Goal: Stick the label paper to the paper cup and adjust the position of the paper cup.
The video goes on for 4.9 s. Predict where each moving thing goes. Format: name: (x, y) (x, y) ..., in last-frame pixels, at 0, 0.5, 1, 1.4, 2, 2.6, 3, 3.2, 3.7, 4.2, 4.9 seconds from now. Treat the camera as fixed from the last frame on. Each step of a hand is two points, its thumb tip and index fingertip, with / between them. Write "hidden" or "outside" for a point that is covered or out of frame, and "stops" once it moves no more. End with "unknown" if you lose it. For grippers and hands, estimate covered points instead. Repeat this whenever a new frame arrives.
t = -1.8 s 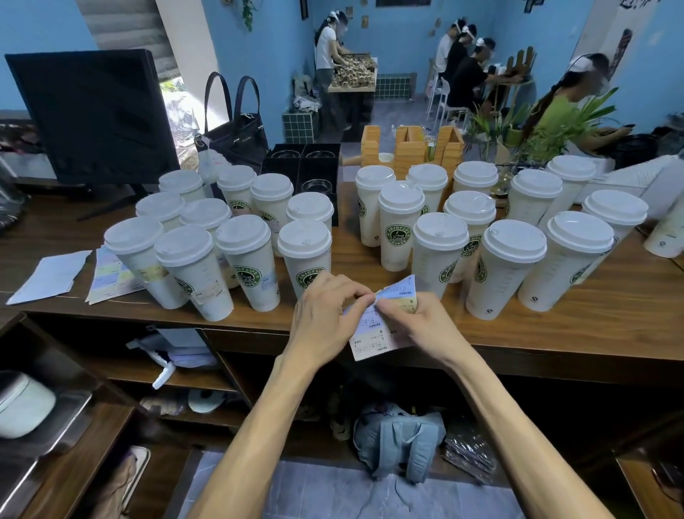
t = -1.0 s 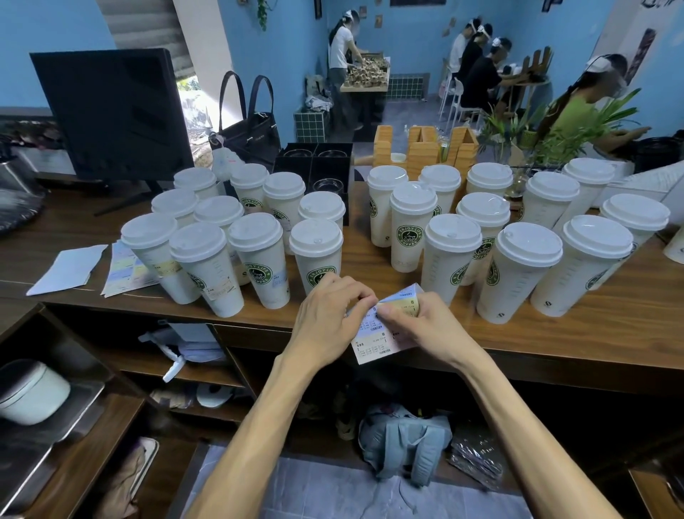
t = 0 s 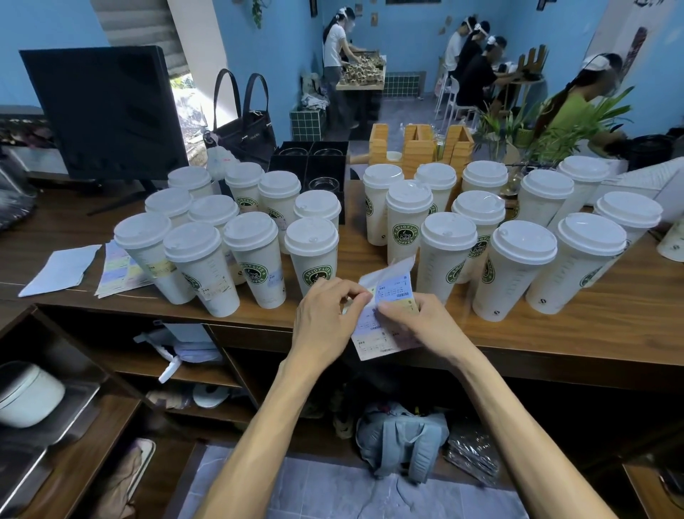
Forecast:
sheet of coloured labels: (385, 312) (381, 316) (389, 326) (377, 328) (359, 303) (386, 289) stops
small pale green label: hidden hidden (342, 282) (360, 287) (369, 288) (378, 288) (400, 311) (396, 307) (404, 304) (401, 303) (439, 271)
white lidded paper cup with green logo: (445, 256) (445, 256) (445, 256) (445, 256) (445, 256) (445, 256) (445, 256) (445, 256) (444, 256) (443, 259) (449, 241)
small blue label: (392, 289) (393, 291) (400, 299) (389, 300) (373, 298) (379, 295) (383, 293) (383, 293) (383, 293) (383, 293) hidden
left hand: (365, 293)/(364, 297) (341, 279)/(344, 282) (331, 270)/(334, 273) (349, 283)/(350, 284) (346, 291)/(347, 287) (379, 303)/(368, 291) (394, 309)/(390, 308) (390, 307)/(388, 305) (396, 302)/(392, 299) (393, 300)/(389, 299) (423, 268)/(420, 264)
right hand: (382, 303)/(386, 317) (388, 299)/(380, 306) (395, 307)/(401, 289) (383, 307)/(389, 299) (374, 301)/(383, 294) (380, 294)/(382, 296) (406, 309)/(407, 311) (438, 303)/(445, 297) (407, 292)/(455, 273) (414, 293)/(440, 275) (410, 285)/(453, 263)

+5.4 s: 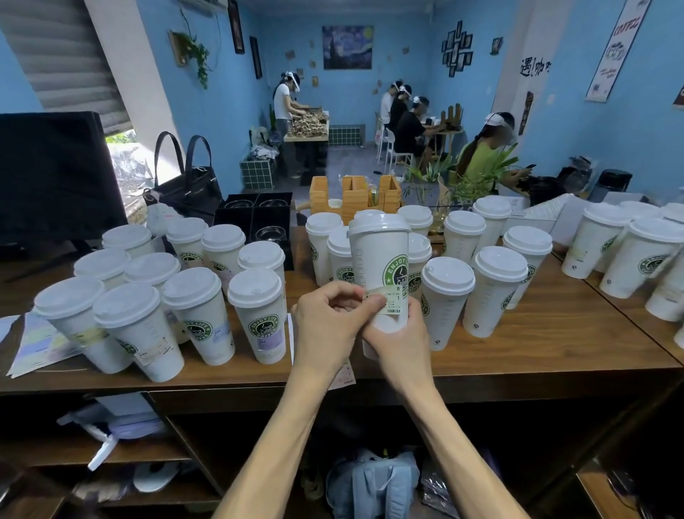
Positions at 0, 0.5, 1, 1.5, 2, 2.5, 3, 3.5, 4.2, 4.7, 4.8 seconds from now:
sheet of coloured labels: (340, 372) (340, 372) (340, 372) (340, 372) (315, 341) (320, 345) (331, 352) (359, 367) (381, 344) (372, 366) (370, 368)
small pale green label: (385, 301) (386, 305) (368, 308) (363, 319) (374, 329) (378, 324) (379, 323) (358, 313) (319, 314) (318, 321) (318, 321)
white lidded paper cup with green logo: (382, 274) (381, 278) (367, 290) (365, 305) (375, 317) (380, 306) (376, 305) (355, 292) (316, 294) stops
left hand: (381, 299)/(368, 299) (385, 297)/(348, 268) (370, 291)/(340, 257) (344, 301)/(337, 270) (334, 334)/(337, 313) (332, 356)/(323, 333) (343, 364)/(335, 342) (365, 374)/(360, 365) (383, 414)/(379, 380) (371, 374)/(370, 377) (370, 374)/(370, 371)
right hand: (356, 316)/(385, 300) (355, 321)/(386, 299) (372, 292)/(396, 261) (382, 305)/(389, 277) (382, 326)/(394, 290) (374, 323)/(390, 292) (375, 325)/(388, 294) (353, 319)/(371, 284) (315, 318)/(333, 290) (323, 330)/(331, 301) (323, 333)/(332, 303)

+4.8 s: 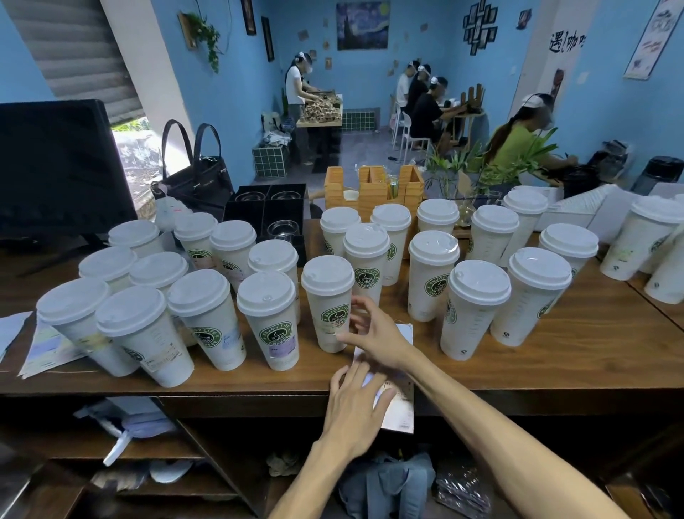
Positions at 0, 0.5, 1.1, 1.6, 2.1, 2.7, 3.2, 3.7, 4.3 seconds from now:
sheet of coloured labels: (390, 379) (383, 377) (386, 385) (397, 387) (396, 378) (399, 379) (410, 380) (419, 380) (416, 377)
small blue label: hidden (393, 372) (396, 377) (401, 357) (390, 345) (400, 341) (399, 342) (404, 344) hidden
left hand: (390, 387)/(389, 381) (379, 385)/(381, 358) (385, 378)/(381, 356) (385, 364)/(387, 362) (412, 341)/(408, 338) (402, 327)/(405, 336) (423, 335)/(417, 333) (419, 329)/(424, 334) (414, 334)/(417, 339)
right hand: (339, 340)/(349, 307) (392, 348)/(390, 328) (404, 387)/(400, 353) (409, 384)/(416, 377) (398, 364)/(395, 352) (402, 364)/(398, 346) (412, 366)/(407, 345) (420, 360)/(414, 346) (419, 356)/(410, 345)

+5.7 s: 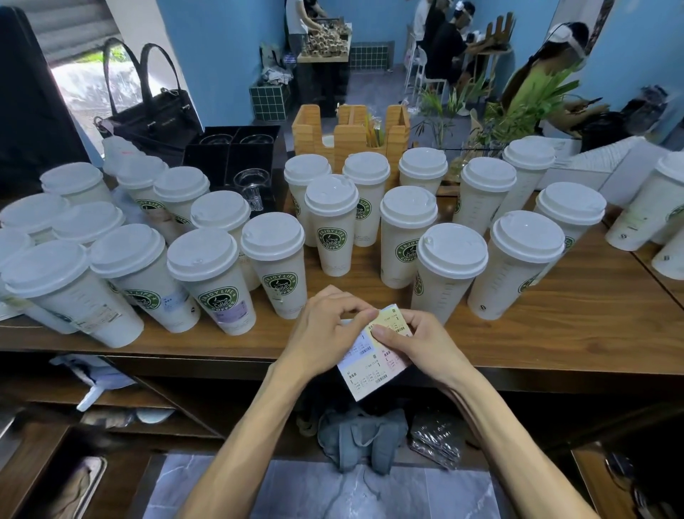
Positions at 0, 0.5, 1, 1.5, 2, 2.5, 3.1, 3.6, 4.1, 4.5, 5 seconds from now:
sheet of coloured labels: (374, 353) (374, 356) (376, 362) (382, 358) (378, 322) (370, 330) (342, 327) (349, 327) (350, 344) (353, 347) (356, 352)
small blue label: hidden (357, 317) (366, 318) (375, 319) (357, 301) (356, 307) (344, 302) (349, 302) (355, 298) (364, 303) (368, 308)
left hand: (373, 309)/(376, 317) (381, 309)/(378, 313) (378, 308)/(378, 315) (369, 332)/(382, 312) (360, 308)/(366, 287) (370, 347)/(367, 290) (365, 337)/(354, 281) (361, 313)/(361, 281) (363, 312)/(364, 304) (366, 313)/(364, 315) (362, 309)/(363, 316)
right hand: (372, 328)/(370, 330) (368, 340)/(367, 338) (370, 341)/(366, 338) (383, 336)/(370, 328) (376, 324)/(366, 305) (376, 331)/(367, 312) (350, 344)/(352, 293) (362, 339)/(348, 319) (366, 327)/(352, 321) (367, 326)/(354, 322) (368, 328)/(356, 326)

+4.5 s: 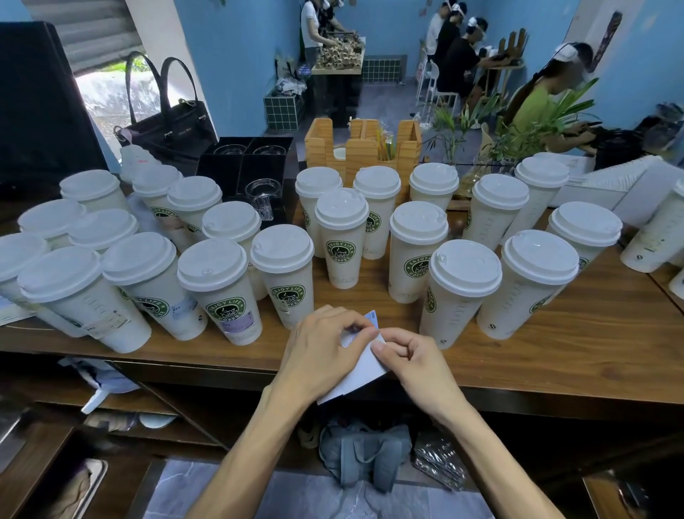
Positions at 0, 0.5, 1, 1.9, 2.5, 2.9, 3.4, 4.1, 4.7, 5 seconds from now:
sheet of coloured labels: (359, 364) (362, 369) (369, 352) (363, 384) (369, 390) (369, 390) (370, 383) (376, 381) (406, 381) (453, 391)
small blue label: (371, 319) (375, 324) (384, 321) (382, 337) (381, 334) (380, 332) (379, 329) (362, 333) (355, 318) (407, 301)
left hand: (373, 330)/(371, 331) (369, 325)/(370, 332) (382, 338)/(385, 328) (378, 339)/(380, 343) (377, 341)/(381, 343) (370, 333)/(374, 341) (377, 340)/(380, 339) (352, 322)/(352, 329) (344, 311)/(346, 320) (381, 308)/(386, 307)
right hand: (374, 343)/(360, 338) (374, 345)/(362, 342) (371, 354)/(372, 347) (375, 362)/(374, 356) (383, 363)/(377, 358) (385, 362)/(373, 352) (384, 359)/(378, 350) (395, 349)/(399, 357) (424, 348)/(424, 351) (476, 352)/(477, 358)

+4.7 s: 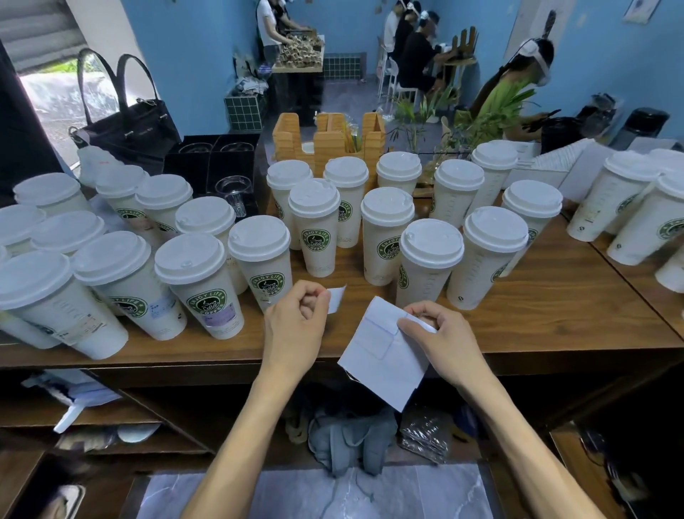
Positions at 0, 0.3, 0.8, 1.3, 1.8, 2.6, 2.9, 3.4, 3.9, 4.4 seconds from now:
sheet of coloured labels: (386, 353) (428, 355) (543, 336) (556, 314) (559, 318) stops
small blue label: (335, 299) (381, 276) (518, 281) (542, 302) (553, 305) (464, 270) (350, 275) (310, 267) (322, 289) (318, 292)
left hand: (324, 293)/(326, 301) (358, 284)/(363, 283) (499, 293)/(504, 283) (520, 310)/(534, 300) (542, 305)/(545, 301) (449, 269)/(439, 248) (340, 273)/(333, 268) (302, 276)/(295, 277) (318, 280)/(321, 272) (318, 278)/(318, 275)
right hand: (400, 320)/(401, 322) (446, 317)/(447, 321) (576, 306)/(577, 312) (590, 298)/(584, 300) (585, 292)/(590, 293) (471, 274)/(479, 282) (354, 281)/(360, 281) (307, 273)/(322, 246) (324, 300)/(326, 264) (320, 290)/(327, 260)

